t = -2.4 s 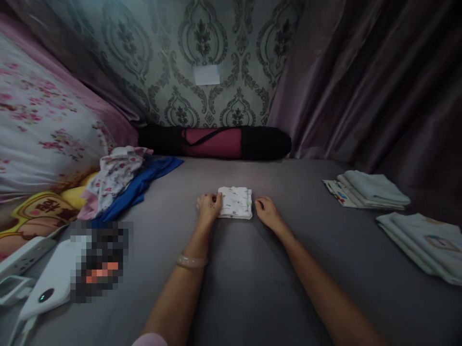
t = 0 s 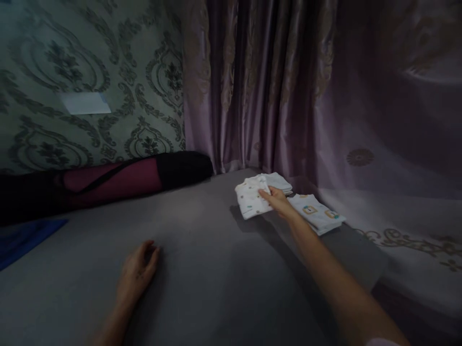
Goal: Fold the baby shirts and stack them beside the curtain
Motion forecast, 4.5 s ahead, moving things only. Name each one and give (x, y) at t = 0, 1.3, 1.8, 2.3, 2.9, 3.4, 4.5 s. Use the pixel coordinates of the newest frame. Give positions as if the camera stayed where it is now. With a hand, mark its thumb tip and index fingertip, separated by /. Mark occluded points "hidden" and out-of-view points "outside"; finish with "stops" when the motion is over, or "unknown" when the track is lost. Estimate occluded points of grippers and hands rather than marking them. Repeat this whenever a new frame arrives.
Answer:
folded white baby shirt with small print: (253, 196) (273, 173) (272, 175) (268, 177) stops
right hand: (258, 191)/(258, 190) (278, 172)/(279, 173) (279, 174)/(278, 170) (263, 170)/(266, 171) (257, 177)/(264, 174) (259, 179)/(265, 173) (171, 250)/(172, 237)

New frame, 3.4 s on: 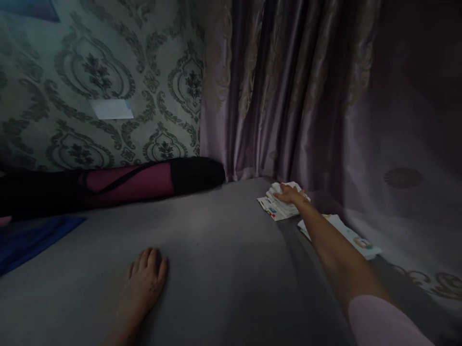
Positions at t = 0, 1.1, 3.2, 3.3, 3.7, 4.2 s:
pink-trimmed heart-print baby shirt: hidden outside outside outside outside (44, 264)
left hand: (164, 264)/(157, 252) (163, 258)/(157, 247) outside outside outside (64, 246)/(84, 208)
right hand: (274, 192)/(280, 186) (177, 263)/(179, 248) (175, 263)/(178, 248) stops

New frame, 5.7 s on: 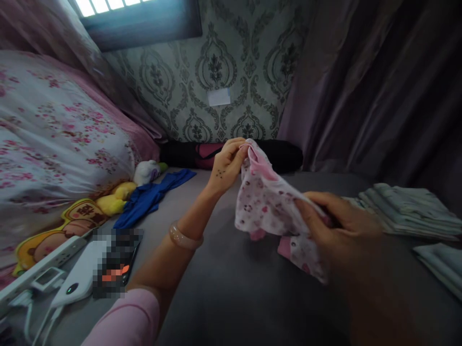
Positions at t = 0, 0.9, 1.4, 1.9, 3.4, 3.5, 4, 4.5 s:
pink-trimmed heart-print baby shirt: (273, 207) (272, 252) (275, 237) (277, 245) (274, 248) (274, 248) (281, 240) (286, 238)
left hand: (252, 150)/(253, 152) (267, 248)/(265, 242) (265, 236)/(264, 236) (258, 222)/(262, 218) (267, 216)/(271, 214) (268, 214)/(271, 215) (271, 231)/(267, 212) (266, 223)/(262, 221)
right hand: (299, 206)/(295, 201) (269, 222)/(268, 211) (294, 197)/(294, 197) (314, 216)/(315, 222) (279, 218)/(272, 209) (275, 219)/(268, 211) (291, 200)/(287, 200) (302, 196)/(299, 196)

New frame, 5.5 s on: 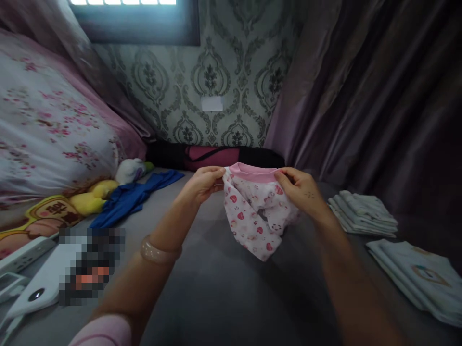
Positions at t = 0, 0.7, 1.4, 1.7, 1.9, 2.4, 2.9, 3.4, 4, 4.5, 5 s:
pink-trimmed heart-print baby shirt: (256, 210) (240, 221) (238, 227) (240, 228) (241, 219) (254, 192) (250, 179) (246, 195) (250, 172) (253, 169) (248, 175)
left hand: (231, 171)/(229, 172) (221, 171)/(220, 174) (215, 183)/(220, 187) (217, 182)/(219, 186) (219, 166)/(220, 169) (218, 150)/(219, 152) (226, 140)/(228, 143) (222, 139)/(225, 144) (220, 132)/(224, 135) (217, 128)/(223, 123) (222, 137)/(227, 137)
right hand: (276, 173)/(271, 176) (270, 172)/(267, 179) (256, 189)/(253, 192) (270, 196)/(263, 196) (275, 173)/(271, 175) (278, 151)/(277, 154) (270, 146)/(267, 148) (271, 149)/(268, 151) (280, 135)/(276, 135) unknown

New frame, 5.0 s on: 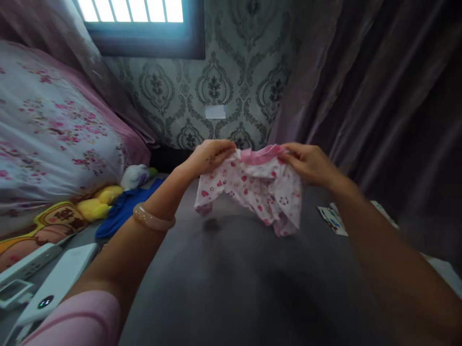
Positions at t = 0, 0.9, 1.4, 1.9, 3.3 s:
pink-trimmed heart-print baby shirt: (254, 183) (256, 194) (242, 266) (235, 283) (237, 264)
left hand: (230, 146)/(234, 147) (207, 153)/(218, 142) unknown
right hand: (287, 146)/(281, 141) (329, 162)/(321, 142) (309, 192)/(291, 184) (264, 217)/(262, 216) (253, 204)/(253, 206)

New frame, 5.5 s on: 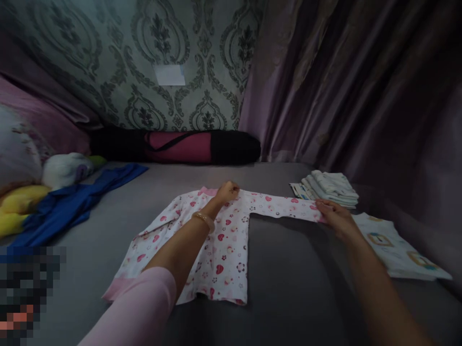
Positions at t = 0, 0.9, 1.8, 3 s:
pink-trimmed heart-print baby shirt: (217, 240) (212, 244) (208, 242) (203, 243)
left hand: (236, 191)/(239, 193) (247, 194)/(246, 195) (247, 195)/(249, 195) (258, 208)/(246, 194)

